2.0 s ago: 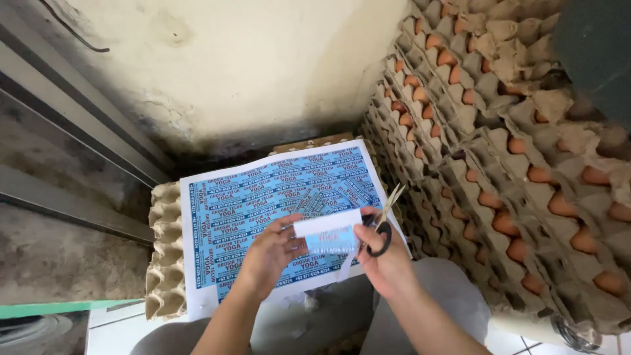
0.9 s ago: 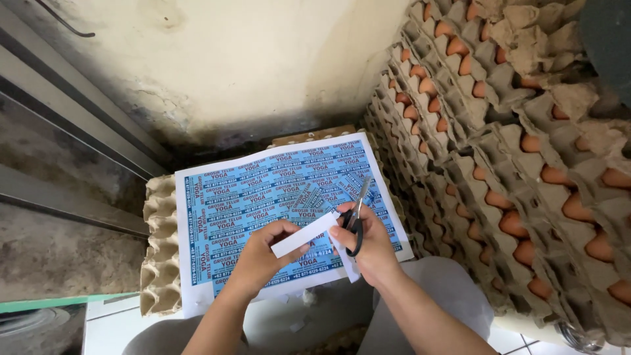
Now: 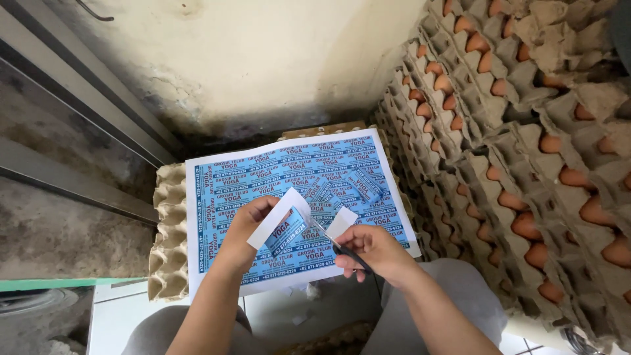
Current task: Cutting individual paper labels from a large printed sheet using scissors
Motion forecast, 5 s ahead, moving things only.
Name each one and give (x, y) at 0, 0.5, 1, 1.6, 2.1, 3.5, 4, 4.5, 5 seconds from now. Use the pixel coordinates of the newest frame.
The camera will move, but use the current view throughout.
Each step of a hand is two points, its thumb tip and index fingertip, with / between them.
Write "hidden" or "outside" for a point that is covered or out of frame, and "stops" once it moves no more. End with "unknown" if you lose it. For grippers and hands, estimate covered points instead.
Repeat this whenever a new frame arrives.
black-handled scissors: (338, 248) (338, 247) (334, 248) (334, 248) (335, 247) (373, 218) (383, 203) (385, 201) (373, 203)
small blue printed label: (285, 233) (291, 239) (292, 241) (292, 241) (292, 241) (312, 238) (312, 223) hidden hidden
white L-shaped paper margin: (278, 214) (286, 219) (287, 221) (287, 221) (287, 221) (357, 316) hidden hidden hidden
left hand: (289, 213)/(291, 217) (299, 219)/(300, 215) (301, 220)/(302, 217) (302, 221)/(303, 219) (304, 222)/(304, 221) (310, 235)/(318, 229) (304, 219)/(308, 214) (344, 255)/(346, 236) (327, 244)/(335, 238)
right hand: (335, 264)/(335, 247) (332, 263)/(335, 251) (330, 263)/(333, 251) (330, 263)/(334, 250) (331, 264)/(335, 250) (361, 228)/(365, 207) (365, 215)/(377, 192) (365, 218)/(374, 195) (358, 218)/(363, 194)

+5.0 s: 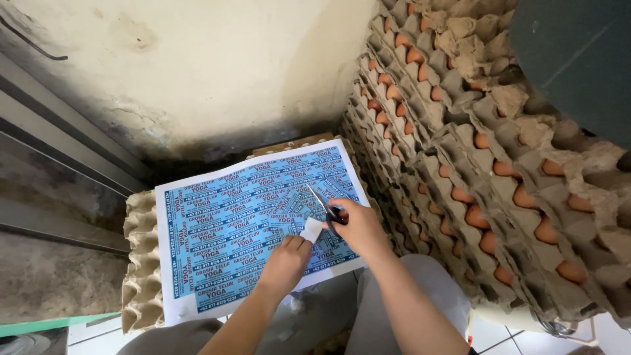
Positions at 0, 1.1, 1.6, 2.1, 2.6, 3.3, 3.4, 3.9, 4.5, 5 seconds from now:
black-handled scissors: (328, 210) (335, 210) (337, 214) (341, 218) stops
small label with white back: (312, 232) (281, 227) hidden hidden hidden hidden hidden hidden hidden hidden
bunch of cut blue labels: (298, 203) (298, 203) (298, 203) (310, 216) (307, 217) (295, 215) (294, 216) (310, 206) (302, 205) (297, 207)
left hand: (301, 254)/(308, 248) (264, 231)/(276, 223) (287, 237)/(296, 232) (297, 235)/(287, 221) (291, 233)/(281, 220) (285, 231)/(277, 220) (285, 231)/(277, 219) (277, 234)/(278, 210) (288, 230)/(274, 213) (276, 224)/(272, 211)
right hand: (324, 226)/(328, 202) (348, 228)/(349, 225) (302, 246)/(309, 232) (310, 237)/(325, 225) (308, 238)/(320, 221) (286, 233)/(302, 219) (284, 234)/(302, 222) (307, 209)/(315, 206) (295, 212)/(312, 201) (293, 216)/(310, 203)

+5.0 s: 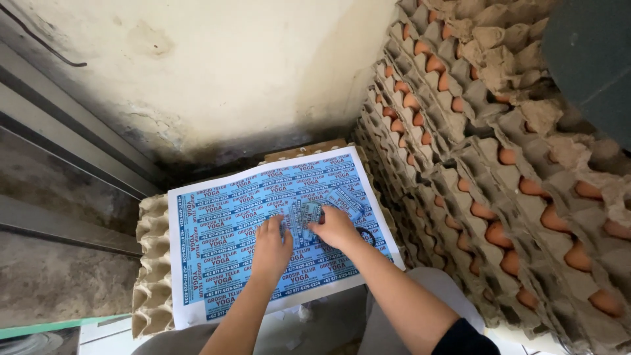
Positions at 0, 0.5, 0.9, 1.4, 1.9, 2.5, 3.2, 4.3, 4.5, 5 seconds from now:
bunch of cut blue labels: (309, 216) (299, 217) (291, 212) (338, 192) (336, 196) (309, 212) (295, 222) (292, 228) (292, 230) (323, 223)
left hand: (286, 232)/(283, 218) (293, 236)/(287, 220) (294, 237)/(289, 219) (297, 242)/(298, 225) (299, 248)/(293, 230) (301, 245)/(291, 229) (297, 242)/(278, 224) (290, 246)/(289, 218) (290, 242)/(291, 218) (232, 226)/(219, 206)
right hand: (304, 225)/(321, 211) (297, 225)/(313, 209) (290, 226)/(299, 212) (343, 197)/(350, 192) (335, 208)/(352, 190) (304, 224)/(314, 211) (297, 234)/(309, 210) (308, 235)/(299, 203) (306, 236)/(297, 204) (328, 241)/(325, 215)

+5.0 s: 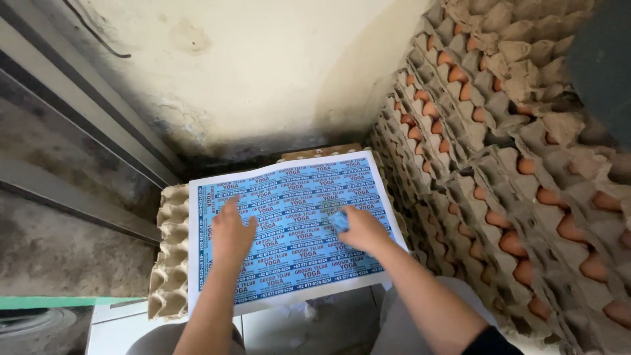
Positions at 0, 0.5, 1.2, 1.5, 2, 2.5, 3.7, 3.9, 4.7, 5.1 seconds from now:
large printed sheet of blue labels: (294, 230) (293, 231) (274, 215) (191, 167) (209, 203) (202, 203) (214, 193) (214, 191) (201, 178) (195, 175)
bunch of cut blue labels: (339, 221) (349, 224) (365, 221) (381, 224) (337, 253) (352, 208) (338, 214) (336, 214) (343, 206) (344, 208)
left hand: (250, 218)/(239, 198) (230, 248)/(188, 227) (171, 224)/(167, 215) (81, 227)/(77, 217) (84, 231)/(83, 217) (93, 224)/(89, 210) (108, 215)/(101, 210) (111, 215)/(102, 210) (118, 213)/(108, 202) (115, 213)/(108, 201)
right hand: (342, 240)/(340, 215) (354, 244)/(361, 227) (361, 228)/(366, 217) (369, 221)/(375, 205) (346, 262)/(346, 256) (356, 216)/(354, 207) (346, 217)/(339, 203) (344, 221)/(331, 204) (347, 195)/(356, 192) (345, 204)/(353, 188)

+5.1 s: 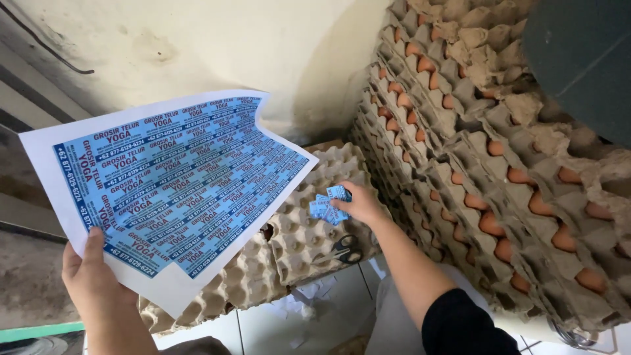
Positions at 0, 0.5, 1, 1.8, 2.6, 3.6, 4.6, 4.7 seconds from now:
large printed sheet of blue labels: (173, 187) (172, 190) (173, 188) (174, 191) (174, 191) (175, 192) (157, 166) (166, 162)
left hand: (93, 234)/(85, 222) (93, 234)/(86, 222) (96, 232)/(90, 219) (94, 234)/(88, 222) (95, 234)/(88, 222) (95, 233)/(89, 221) (50, 251)/(49, 244) (47, 251)/(48, 242)
right hand: (331, 201)/(338, 184) (337, 197)/(346, 182) (349, 217)/(326, 193) (334, 220)/(325, 191) (329, 221)/(329, 194) (334, 213)/(326, 197) (345, 164)/(342, 161) (362, 150)/(352, 153)

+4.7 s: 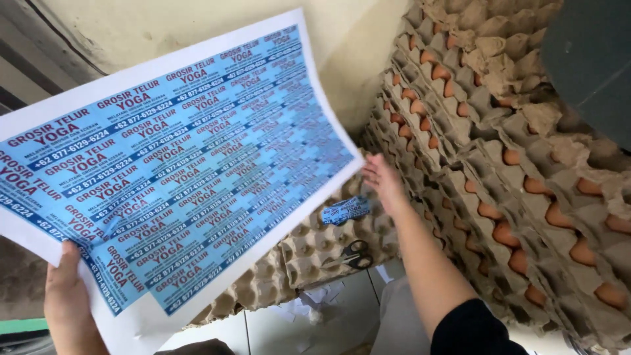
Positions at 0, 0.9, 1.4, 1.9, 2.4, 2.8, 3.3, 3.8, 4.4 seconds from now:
black-handled scissors: (350, 256) (350, 256) (350, 256) hidden hidden hidden (349, 255) (348, 254) (381, 191)
large printed sheet of blue labels: (182, 163) (283, 203) (279, 183) (313, 244) (288, 239) (269, 238) (241, 227) (244, 229) (244, 239)
left hand: (69, 245)/(70, 236) (172, 244)/(164, 226) (225, 250)/(208, 241) (158, 275)/(213, 247) (220, 269)/(208, 248) (207, 254)/(187, 236) (174, 255)/(147, 243) (175, 255)/(152, 246) (180, 256)/(156, 240)
right hand: (374, 155)/(364, 158) (406, 155)/(388, 155) (371, 176)/(353, 177) (368, 203)/(357, 185) (371, 169)/(359, 183) (354, 195)/(358, 163) (365, 255)/(347, 248) (366, 250)/(350, 247) (386, 199)/(362, 185)

